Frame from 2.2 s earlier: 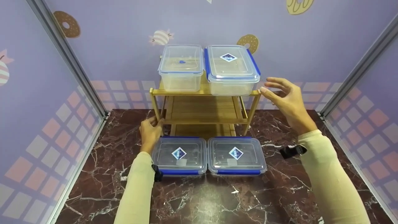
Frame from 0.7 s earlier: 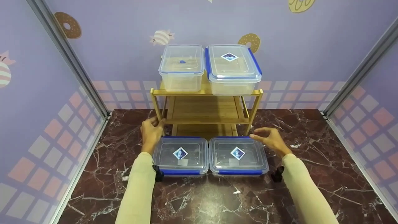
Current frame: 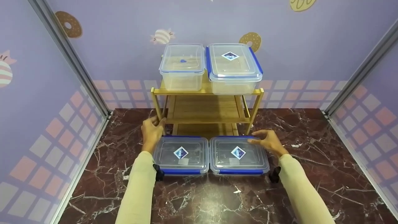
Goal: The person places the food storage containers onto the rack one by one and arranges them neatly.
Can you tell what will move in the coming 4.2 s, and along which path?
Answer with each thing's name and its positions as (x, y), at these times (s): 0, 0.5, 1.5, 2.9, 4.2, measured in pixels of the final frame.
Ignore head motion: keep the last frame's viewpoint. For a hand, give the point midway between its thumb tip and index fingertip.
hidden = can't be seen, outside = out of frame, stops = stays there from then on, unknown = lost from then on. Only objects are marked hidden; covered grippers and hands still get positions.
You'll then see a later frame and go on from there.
clear food container with blue clips: (239, 155) (240, 157) (242, 161) (242, 164) (237, 165)
right hand: (248, 136) (250, 139) (257, 147) (248, 146) (246, 152)

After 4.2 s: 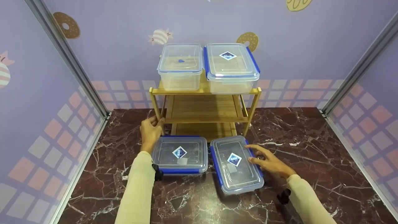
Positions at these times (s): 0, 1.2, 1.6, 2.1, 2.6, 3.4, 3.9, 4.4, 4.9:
clear food container with blue clips: (236, 164) (232, 162) (234, 161) (236, 157) (229, 154) (206, 136) (198, 127) (195, 121) (194, 118)
right hand: (244, 150) (242, 153) (245, 152) (248, 149) (241, 145) (218, 126) (211, 117) (208, 111) (207, 106)

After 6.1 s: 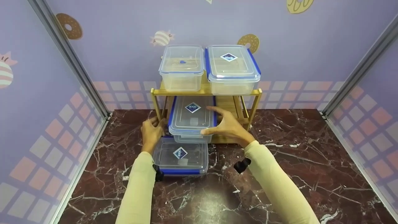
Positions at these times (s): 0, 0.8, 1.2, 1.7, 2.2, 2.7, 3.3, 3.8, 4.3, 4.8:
clear food container with blue clips: (192, 116) (189, 113) (189, 109) (189, 108) stops
right hand: (202, 117) (196, 118) (191, 119) (193, 116) (196, 118) (192, 116) (194, 118) (200, 121) (205, 129) (202, 131)

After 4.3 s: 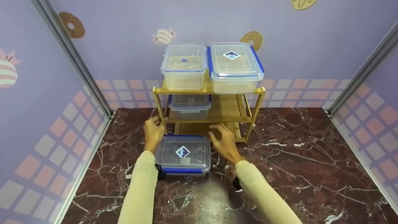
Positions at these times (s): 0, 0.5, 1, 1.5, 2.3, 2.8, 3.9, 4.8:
clear food container with blue clips: (183, 154) (183, 154) (183, 154) (183, 155) (188, 160) (193, 160) (209, 163) (215, 163)
right hand: (208, 128) (204, 130) (199, 131) (197, 133) (199, 139) (205, 141) (219, 149) (223, 150)

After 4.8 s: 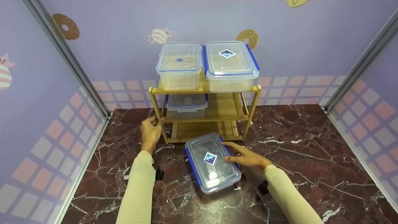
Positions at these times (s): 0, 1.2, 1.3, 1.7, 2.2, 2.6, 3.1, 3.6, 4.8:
clear food container with blue clips: (212, 162) (217, 161) (217, 161) (217, 161) (219, 161) (223, 158) (228, 150) (230, 139) (229, 127)
right hand: (221, 148) (226, 150) (226, 151) (226, 153) (229, 153) (234, 151) (241, 143) (244, 134) (242, 121)

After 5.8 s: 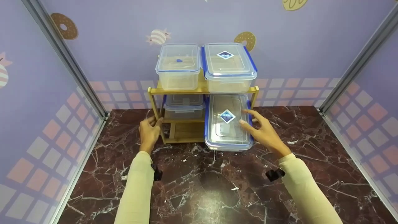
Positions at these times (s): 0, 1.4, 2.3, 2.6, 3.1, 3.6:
clear food container with blue clips: (228, 121) (228, 117) (228, 113) (228, 111) (228, 108) (227, 106)

